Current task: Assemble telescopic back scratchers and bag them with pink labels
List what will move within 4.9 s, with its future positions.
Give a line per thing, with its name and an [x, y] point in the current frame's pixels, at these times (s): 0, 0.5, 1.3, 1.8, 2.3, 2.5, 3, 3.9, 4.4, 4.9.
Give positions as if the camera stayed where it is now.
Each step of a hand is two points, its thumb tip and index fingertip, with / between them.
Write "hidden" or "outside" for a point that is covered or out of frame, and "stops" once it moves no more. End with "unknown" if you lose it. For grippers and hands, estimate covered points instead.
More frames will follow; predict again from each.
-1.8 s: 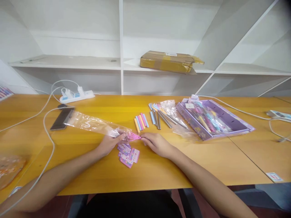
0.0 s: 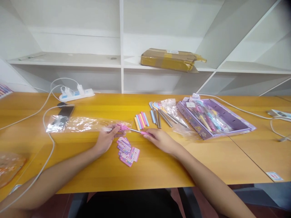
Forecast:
pink back scratcher: [138, 131] [131, 136] [122, 130] [122, 129] [120, 130] [120, 129] [113, 138] [112, 133] [117, 130] [117, 129]
clear plastic sleeve bag: [89, 125] [93, 129] [94, 126] [98, 130] [97, 128] [95, 129] [101, 134] [108, 131] [115, 127] [112, 123]
left hand: [120, 127]/[121, 128] [127, 137]/[129, 139] [120, 127]/[123, 129] [122, 129]/[125, 133] [117, 125]/[127, 133] [117, 127]/[128, 134] [128, 140]/[134, 149] [131, 143]/[134, 149] [132, 143]/[135, 145] [135, 150]/[133, 150]
right hand: [145, 135]/[144, 138] [139, 140]/[140, 143] [143, 139]/[143, 138] [146, 131]/[145, 131] [144, 135]/[143, 134] [145, 134]/[144, 133] [139, 147]/[140, 139] [137, 146]/[135, 143] [139, 148]/[137, 149] [135, 146]/[136, 146]

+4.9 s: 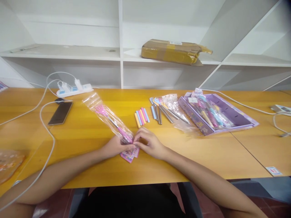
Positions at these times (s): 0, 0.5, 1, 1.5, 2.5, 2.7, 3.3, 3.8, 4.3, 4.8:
pink back scratcher: [116, 125] [117, 127] [121, 127] [138, 137] [129, 168] [129, 168] [129, 169] [131, 171] stops
clear plastic sleeve bag: [110, 120] [113, 122] [118, 124] [138, 138] [129, 165] [129, 165] [129, 166] [131, 168] stops
pink label card: hidden hidden hidden hidden hidden [137, 135] [139, 131] [131, 134] [138, 122] [136, 124]
pink label card: hidden hidden hidden hidden [142, 154] [148, 151] stops
left hand: [135, 146]/[133, 147] [135, 147]/[133, 147] [134, 147]/[134, 148] [133, 155]/[130, 158] [124, 128]/[125, 127] [126, 129]/[125, 124] [125, 127]/[124, 127] [129, 128]/[132, 125] [131, 128]/[138, 128] [132, 127]/[137, 129]
right hand: [134, 143]/[135, 143] [133, 145]/[138, 144] [136, 140]/[137, 142] [139, 138]/[138, 140] [133, 150]/[135, 147] [136, 145]/[137, 139] [140, 131]/[142, 134] [137, 137]/[129, 133] [143, 122]/[141, 121] [140, 125]/[140, 125]

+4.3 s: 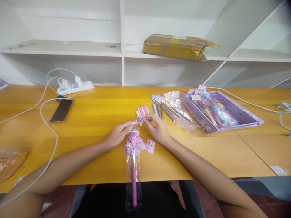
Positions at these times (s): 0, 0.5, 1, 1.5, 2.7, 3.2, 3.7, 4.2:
pink label card: [140, 120] [138, 122] [137, 123] [136, 124] [134, 128] stops
right hand: [145, 120]/[143, 119] [142, 123]/[142, 123] [142, 124]/[137, 121] [141, 125]/[139, 122] [139, 132]/[133, 124] [144, 130]/[136, 123] [145, 138]/[133, 137] [148, 134]/[141, 135]

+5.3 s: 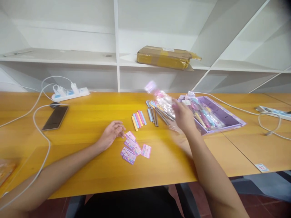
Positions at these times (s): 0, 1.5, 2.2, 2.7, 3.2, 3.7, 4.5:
pink back scratcher: [172, 103] [202, 114] stops
clear plastic sleeve bag: [169, 101] [201, 112] stops
pink label card: [151, 87] [190, 96] stops
yellow handle grip: [135, 124] [135, 124] [122, 123] [122, 126] [124, 131] stops
telescopic rod with yellow claw: [161, 116] [158, 115] [161, 109] [163, 117] [152, 123] [152, 124] [151, 126]
left hand: [122, 128]/[122, 124] [131, 136]/[137, 124] [122, 129]/[126, 126] [120, 126]/[122, 127] [124, 132]/[121, 136] stops
right hand: [175, 108]/[172, 100] [159, 118]/[159, 115] [160, 112]/[162, 116] [165, 110]/[161, 117] [155, 119]/[151, 123] [156, 120]/[150, 125] [152, 123]/[145, 128]

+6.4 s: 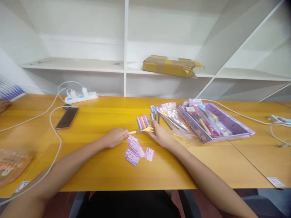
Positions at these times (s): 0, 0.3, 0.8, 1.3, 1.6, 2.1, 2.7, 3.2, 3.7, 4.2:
yellow handle grip: [130, 133] [127, 135] [111, 136] [95, 137] [92, 134] [121, 125] [128, 132] [109, 126] [81, 126] [90, 127]
telescopic rod with yellow claw: [144, 130] [138, 133] [141, 133] [155, 137] [157, 135] [145, 123] [136, 132] [142, 129] [149, 131] [154, 129]
left hand: [129, 134]/[125, 138] [130, 137]/[126, 138] [118, 135]/[114, 137] [97, 138]/[93, 139] [95, 137]/[91, 136] [113, 127]/[113, 128] [124, 131]/[122, 133] [105, 126]/[104, 128] [80, 123]/[75, 127] [89, 128]/[83, 131]
right hand: [148, 131]/[148, 124] [149, 133]/[147, 132] [166, 132]/[158, 131] [216, 139]/[209, 135] [221, 138]/[214, 132] [168, 127]/[162, 122] [148, 134]/[143, 134] [179, 133]/[170, 132] [220, 137]/[211, 134] [218, 132]/[216, 129]

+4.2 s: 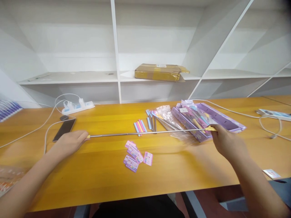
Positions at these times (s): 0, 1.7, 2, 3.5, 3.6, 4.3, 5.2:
yellow handle grip: [88, 137] hidden hidden [118, 132] [117, 132] [122, 134] [131, 143]
telescopic rod with yellow claw: [150, 133] [139, 135] [148, 133] [121, 119] [120, 119] [129, 123] [142, 134]
clear plastic sleeve bag: hidden hidden hidden [177, 126] [177, 127] [219, 92] [130, 153]
left hand: [87, 138]/[81, 142] [106, 139]/[102, 141] [90, 138]/[84, 142] [119, 132]/[120, 139] [119, 132]/[119, 139] [123, 135]/[124, 134] [133, 153]/[133, 155]
right hand: [211, 130]/[209, 127] [176, 133]/[168, 131] [204, 133]/[197, 128] [175, 117]/[180, 119] [174, 121]/[180, 122] [199, 107]/[194, 103] [135, 139]/[132, 138]

